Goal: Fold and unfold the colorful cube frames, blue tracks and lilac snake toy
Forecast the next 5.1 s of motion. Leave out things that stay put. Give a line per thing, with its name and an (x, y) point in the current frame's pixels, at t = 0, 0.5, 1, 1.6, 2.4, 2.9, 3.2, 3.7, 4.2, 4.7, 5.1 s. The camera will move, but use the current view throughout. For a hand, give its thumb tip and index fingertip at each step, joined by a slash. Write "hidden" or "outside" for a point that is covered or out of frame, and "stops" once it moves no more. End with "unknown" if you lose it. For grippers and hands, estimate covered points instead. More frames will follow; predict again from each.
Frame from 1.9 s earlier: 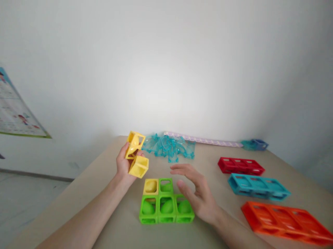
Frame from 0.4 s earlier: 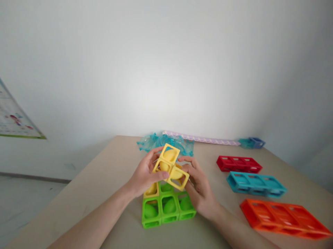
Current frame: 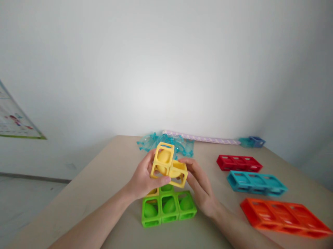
yellow three-cube frame block: (167, 167) (155, 155) (157, 158) (157, 156) (161, 160) (166, 167) (166, 165) (165, 164) (170, 163) (170, 163) (168, 168)
single yellow cube frame: (152, 192) (152, 192) (163, 188) (169, 176) (192, 157) (184, 159) (181, 155) (177, 156) (181, 157) (179, 161) (179, 168)
green cube frame block: (162, 208) (162, 208) (172, 217) (170, 206) (172, 213) stops
single green cube frame: (187, 205) (187, 205) (200, 228) (196, 223) (199, 217) stops
single green cube frame: (166, 188) (166, 188) (176, 191) (183, 188) (177, 190) stops
left hand: (170, 180)/(164, 154) (161, 157)/(151, 145) (163, 160)/(151, 150) (162, 159)/(154, 147) (166, 163)/(157, 149) (171, 172)/(164, 157) (171, 169)/(164, 156) (165, 167)/(158, 151) (169, 170)/(164, 157) (171, 170)/(163, 151) (170, 176)/(172, 161)
right hand: (187, 172)/(181, 162) (173, 190)/(165, 175) (166, 194)/(167, 189) (172, 191)/(177, 183) (189, 167)/(194, 165) (188, 175)/(180, 161) (184, 181)/(175, 161) (187, 180)/(180, 162) (180, 171)/(184, 151) (178, 172)/(178, 158) (178, 174)/(176, 156)

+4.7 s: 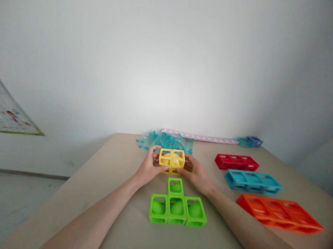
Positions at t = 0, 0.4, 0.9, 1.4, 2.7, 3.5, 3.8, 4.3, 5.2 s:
yellow three-cube frame block: (169, 160) (167, 165) (168, 166) (220, 133) (231, 145) stops
single yellow cube frame: (178, 158) (178, 166) (178, 165) (231, 130) (240, 144) stops
green cube frame block: (170, 209) (170, 209) (170, 209) (170, 209) (156, 193) (156, 189) (158, 188) (160, 184) (155, 184)
single green cube frame: (196, 211) (196, 211) (196, 211) (196, 211) (177, 191) (179, 187) (180, 175) (182, 172) (180, 171)
single green cube frame: (175, 186) (175, 186) (175, 186) (175, 186) (159, 173) (156, 167) (152, 166) (153, 170) (151, 167)
left hand: (170, 168)/(162, 149) (169, 173)/(171, 158) (169, 174)/(171, 156) (167, 171)/(171, 154) (167, 169)/(170, 173) (164, 163)/(161, 170) (161, 165)/(157, 170) (161, 168)/(153, 173) (158, 168)/(151, 171)
right hand: (177, 170)/(178, 156) (177, 171)/(175, 154) (178, 171)/(177, 153) (233, 132)/(233, 127) (171, 175)/(171, 176) (171, 200)/(170, 184) (179, 185)/(173, 169) (176, 177)/(185, 173) (182, 180)/(185, 180)

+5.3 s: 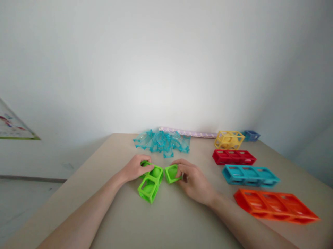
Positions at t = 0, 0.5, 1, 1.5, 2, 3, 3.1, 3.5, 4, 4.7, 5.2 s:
green cube frame block: (151, 183) (144, 178) (147, 181) (148, 182) (155, 181) (158, 181) (157, 181) (156, 177) (156, 175) (155, 171) (156, 171)
single green cube frame: (173, 174) (167, 178) (161, 189) (161, 195) (154, 199) (150, 198) (150, 200) (152, 195) (153, 194) (154, 188) (156, 187)
single green cube frame: (145, 165) (145, 162) (148, 164) (153, 165) (164, 167) (172, 172) (176, 173) (177, 176) (176, 181) (171, 173) (170, 174)
left hand: (154, 166)/(148, 170) (151, 163)/(151, 160) (155, 165)/(156, 158) (156, 169)/(158, 158) (155, 172)/(158, 163) (155, 191)/(155, 184) (155, 190)/(154, 184) (156, 184)/(154, 179) (156, 182)/(154, 178) (156, 178)/(153, 174) (153, 170)/(156, 166)
right hand: (179, 179)/(180, 183) (175, 185)/(169, 191) (172, 191)/(163, 203) (177, 195)/(165, 188) (172, 184)/(163, 173) (173, 186)/(178, 178) (172, 182)/(183, 177) (177, 166)/(185, 178) (179, 164)/(184, 177) (180, 183)/(179, 187) (177, 182)/(173, 188)

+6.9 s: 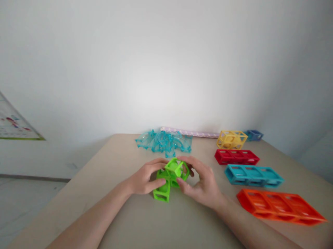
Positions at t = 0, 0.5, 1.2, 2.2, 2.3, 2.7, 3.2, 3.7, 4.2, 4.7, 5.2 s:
green cube frame block: (163, 186) (155, 181) (155, 183) (173, 171) (172, 170) (168, 168) (170, 173) (196, 124) (204, 140) stops
single green cube frame: (175, 169) (174, 188) (169, 185) (183, 179) (182, 176) (178, 175) (180, 183) (201, 130) (210, 145) stops
single green cube frame: (184, 173) (165, 167) (165, 170) (184, 163) (183, 164) (178, 162) (181, 168) (207, 120) (210, 136) stops
left hand: (166, 181)/(173, 171) (158, 176)/(164, 166) (159, 178)/(164, 168) (167, 174)/(161, 170) (167, 175)/(166, 167) (166, 176)/(164, 164) (154, 160)/(156, 163) (158, 163)/(158, 167) (158, 164)/(153, 169) (157, 165)/(151, 170) (154, 149)/(151, 159)
right hand: (179, 179)/(178, 160) (180, 184)/(177, 187) (173, 192)/(173, 189) (181, 169)/(182, 156) (179, 173)/(179, 157) (176, 171)/(174, 155) (179, 177)/(174, 161) (208, 127)/(205, 119) (215, 140)/(210, 132) (181, 158)/(184, 152) (173, 153)/(173, 160)

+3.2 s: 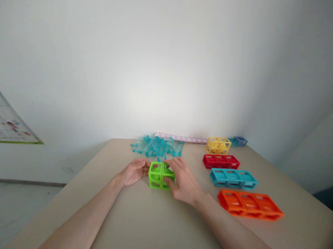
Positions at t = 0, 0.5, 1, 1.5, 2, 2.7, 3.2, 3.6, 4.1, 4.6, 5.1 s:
green cube frame block: (159, 175) (185, 131) (194, 145) stops
single green cube frame: (168, 183) (189, 136) (199, 150) stops
single green cube frame: (169, 170) (194, 127) (199, 141) stops
translucent blue track piece: hidden hidden hidden hidden (177, 147) (172, 149) (169, 148) (170, 148) (169, 147) (171, 142) (166, 142)
left hand: (145, 163)/(148, 166) (149, 166)/(149, 170) (149, 167)/(145, 171) (149, 168)/(143, 172) (147, 153)/(144, 162) (155, 168)/(153, 147) (152, 165)/(153, 152) (148, 162)/(151, 153) (142, 159)/(148, 152) (147, 158)/(147, 154) (141, 150)/(139, 158)
right hand: (166, 178)/(163, 163) (194, 134)/(193, 126) (203, 145)/(199, 138) (171, 161)/(174, 156) (164, 157)/(165, 163) (173, 157)/(172, 156) (170, 158)/(167, 157) (172, 156)/(172, 155) stops

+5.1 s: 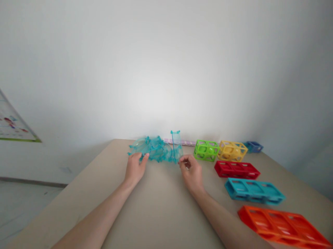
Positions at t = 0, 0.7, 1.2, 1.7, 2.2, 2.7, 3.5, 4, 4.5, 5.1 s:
translucent blue track piece: (176, 146) (171, 147) (152, 174) (160, 170) (157, 168) (161, 174) (163, 173) (162, 173) (172, 168) (171, 170)
translucent blue track piece: (143, 157) (137, 158) (144, 178) (150, 175) (152, 180) (154, 183) (156, 181) (155, 177) (151, 168) (156, 171)
left hand: (148, 154)/(144, 163) (125, 144)/(131, 149) (150, 156)/(147, 151) (157, 164)/(149, 146) (158, 166)/(149, 146) (161, 172)/(163, 164) (161, 174)/(165, 167) (159, 171)/(162, 166) (158, 165)/(157, 163) (159, 171)/(157, 151)
right hand: (182, 161)/(181, 161) (178, 163)/(177, 165) (159, 189)/(157, 161) (164, 176)/(157, 171) (161, 183)/(162, 159) (158, 184)/(159, 176) (160, 182)/(159, 170) (158, 183)/(157, 177) (166, 170)/(170, 177) (167, 172)/(169, 169)

